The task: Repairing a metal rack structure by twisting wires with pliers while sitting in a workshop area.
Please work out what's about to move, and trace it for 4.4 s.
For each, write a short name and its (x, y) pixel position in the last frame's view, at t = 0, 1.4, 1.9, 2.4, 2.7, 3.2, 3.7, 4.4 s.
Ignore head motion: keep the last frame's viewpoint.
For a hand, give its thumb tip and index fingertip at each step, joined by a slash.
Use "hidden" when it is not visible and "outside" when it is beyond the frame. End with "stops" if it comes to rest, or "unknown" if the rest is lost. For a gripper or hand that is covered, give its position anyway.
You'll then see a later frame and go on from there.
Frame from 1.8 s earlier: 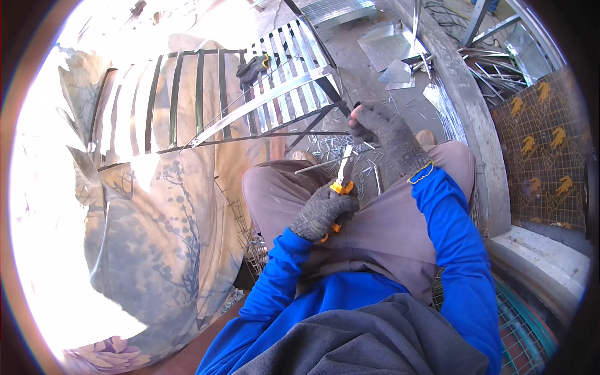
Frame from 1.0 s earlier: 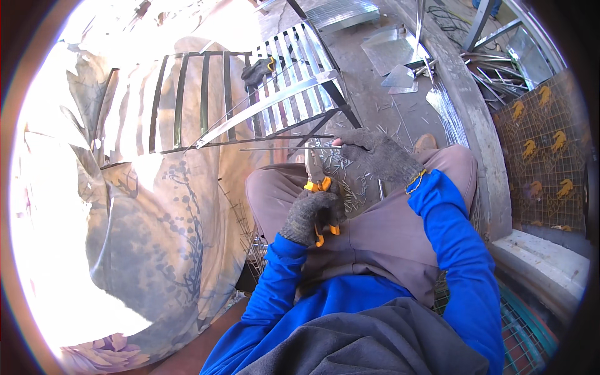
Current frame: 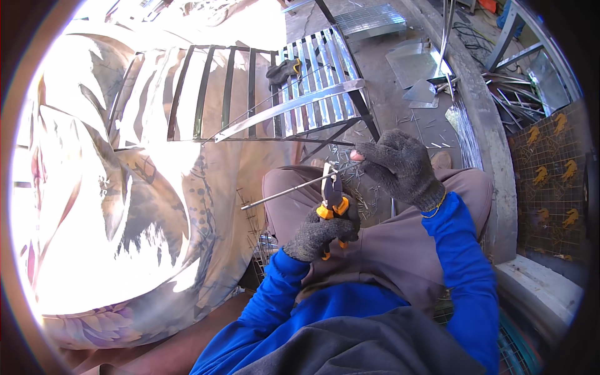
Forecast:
pliers with yellow and black handles: (333, 204) (347, 213) (341, 211) (347, 211) (353, 213) (352, 211) (339, 198) (360, 200)
long thin metal wire: (307, 184) (321, 178) (320, 182) (326, 179) (328, 180) (324, 175) (325, 150) (324, 179)
left hand: (348, 225)/(351, 213) (359, 236)/(361, 233) (360, 234)/(359, 228) (361, 229)/(363, 225) (369, 232)/(367, 230) (366, 230)/(372, 224) (349, 226)/(353, 220) (365, 222)/(372, 228)
right hand: (365, 170)/(356, 151) (366, 178)/(361, 163) (366, 177)/(363, 163) (371, 175)/(365, 162) (378, 177)/(373, 163) (373, 174)/(367, 161) (376, 157)/(373, 140) (379, 174)/(365, 146)

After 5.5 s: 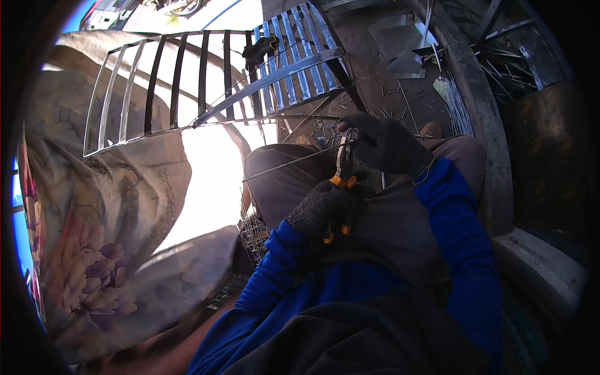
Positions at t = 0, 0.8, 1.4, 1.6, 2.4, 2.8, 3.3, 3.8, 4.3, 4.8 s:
pliers with yellow and black handles: (343, 176) (330, 178) (327, 189) (326, 187) (334, 192) (334, 187) (337, 193) (323, 174) (333, 172) (343, 177)
long thin metal wire: (302, 158) (285, 152) (288, 188) (288, 189) (280, 172) (291, 182) (276, 170) (286, 143) (278, 152) (278, 157)
left hand: (353, 200)/(363, 193) (342, 195)/(350, 190) (344, 199)/(345, 199) (346, 191)/(343, 190) (351, 215)/(350, 213) (352, 204)/(349, 200) (350, 216)/(352, 215) (335, 195)/(339, 196) (339, 187)/(354, 188) (353, 200)/(363, 189)
right hand: (360, 145)/(344, 126) (353, 142)/(347, 134) (351, 151)/(346, 145) (349, 148)/(347, 145) (347, 150)/(346, 150) (353, 151)/(355, 146) (346, 150)/(342, 151) (351, 135)/(352, 127) (351, 148)/(348, 131) (350, 153)/(343, 132)

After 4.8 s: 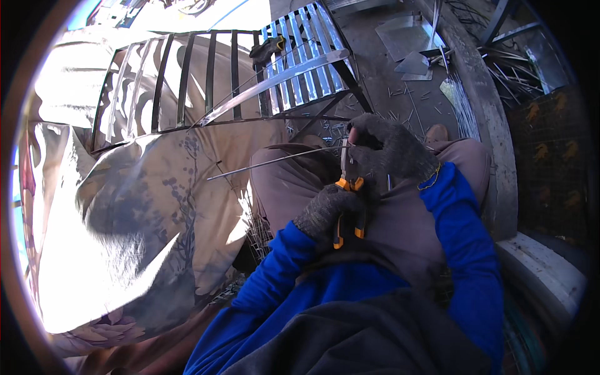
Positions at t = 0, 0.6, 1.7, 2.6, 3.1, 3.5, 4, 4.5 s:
pliers with yellow and black handles: (350, 180) (328, 180) (330, 183) (337, 193) (337, 184) (355, 208) (344, 175) (357, 177)
long thin metal wire: (284, 158) (270, 158) (270, 164) (273, 202) (283, 186) (222, 154) (278, 76) (261, 87)
left hand: (360, 204)/(370, 192) (348, 199)/(348, 193) (343, 201)/(350, 197) (353, 211)/(353, 205) (350, 191)/(348, 184) (359, 237)/(366, 230) (350, 187)/(366, 189) (362, 198)/(374, 196)
right hand: (357, 155)/(351, 134) (362, 141)/(355, 127) (364, 143)/(356, 130) (361, 161)/(359, 154) (361, 156)/(371, 153) (354, 156)/(356, 165) (366, 119)/(361, 117) (368, 127)/(352, 125)

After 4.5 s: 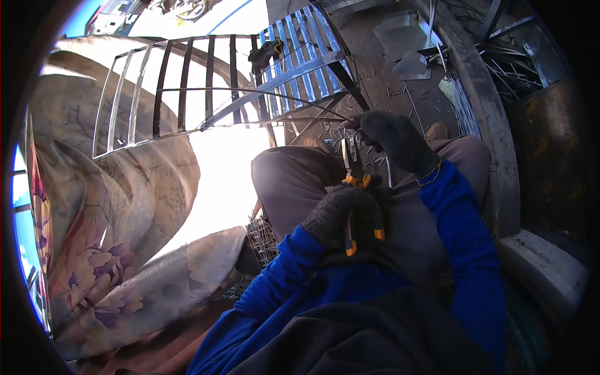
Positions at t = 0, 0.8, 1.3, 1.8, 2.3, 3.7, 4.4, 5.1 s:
pliers with yellow and black handles: (355, 176) (318, 167) (268, 162) (256, 164) (325, 176) (338, 183) (339, 186) (338, 177)
long thin metal wire: (260, 92) (265, 105) (268, 177) (265, 169) (261, 125) (254, 139) (230, 122) (248, 164)
left hand: (361, 196)/(373, 195) (342, 183)/(351, 183) (269, 155)/(289, 154) (260, 158)/(284, 150) (330, 203)/(338, 191) (341, 211)/(357, 194) (349, 211)/(362, 183) (340, 200)/(347, 196)
right hand: (364, 127)/(349, 126) (357, 140)/(347, 121) (344, 159)/(339, 123) (350, 158)/(349, 139) (350, 136)/(354, 123) (355, 138)/(363, 121) (356, 136)/(351, 125) (355, 131)/(355, 117)

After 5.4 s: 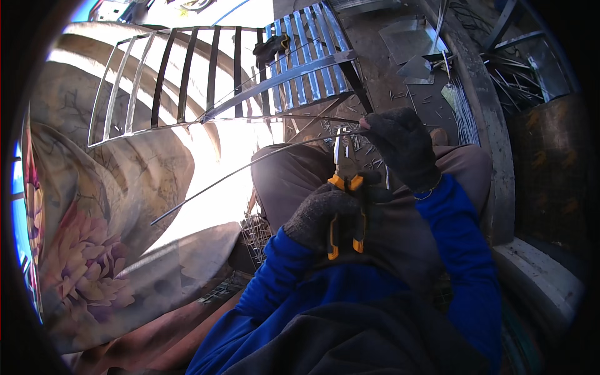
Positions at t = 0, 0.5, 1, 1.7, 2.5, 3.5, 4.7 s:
pliers with yellow and black handles: (345, 178) (337, 181) (337, 192) (340, 195) (344, 188) (344, 179) (332, 171)
long thin metal wire: (256, 160) (249, 173) (255, 206) (246, 182) (243, 173) (245, 91) (261, 123)
left hand: (348, 201)/(355, 196) (347, 201)/(356, 185) (353, 213)/(355, 205) (349, 215)/(352, 209) (356, 210)/(357, 205) (353, 199)/(365, 190) (348, 186)/(355, 188)
right hand: (365, 133)/(367, 120) (361, 146)/(361, 132) (359, 159)/(357, 154) (353, 159)/(356, 162) (360, 148)/(360, 149) (365, 132)/(366, 138) (364, 133)/(356, 129)

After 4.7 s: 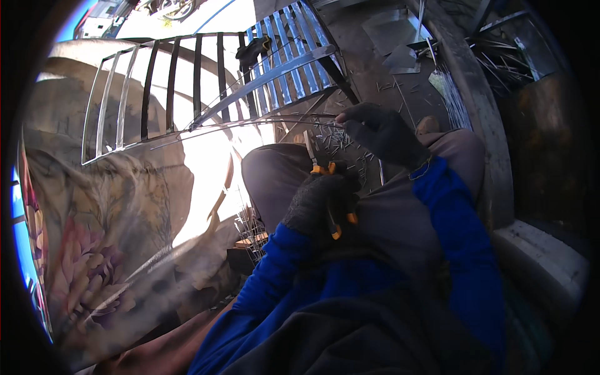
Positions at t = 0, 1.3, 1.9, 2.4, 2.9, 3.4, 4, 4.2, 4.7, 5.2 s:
pliers with yellow and black handles: (322, 166) (280, 157) (269, 162) (275, 160) (330, 170) (327, 169) (326, 172) (326, 177) (336, 179) (336, 181)
long thin metal wire: (248, 123) (247, 172) (256, 166) (237, 162) (214, 128) (221, 138) (226, 147) (232, 162) (229, 184) (234, 188)
left hand: (340, 180)/(348, 181) (300, 158)/(313, 153) (281, 158)/(297, 156) (300, 169)/(308, 165) (331, 191)/(339, 186) (330, 192)/(336, 185) (332, 192)/(347, 175) (332, 189)/(348, 184) (351, 189)/(355, 191) (354, 193)/(356, 197)
right hand: (352, 125)/(344, 121) (338, 151)/(328, 138) (348, 146)/(337, 126) (343, 143)/(334, 130) (348, 130)/(341, 123) (345, 134)/(344, 127) (345, 134)/(347, 126) (347, 140)/(346, 130) (348, 149)/(349, 144) (350, 144)/(357, 146)

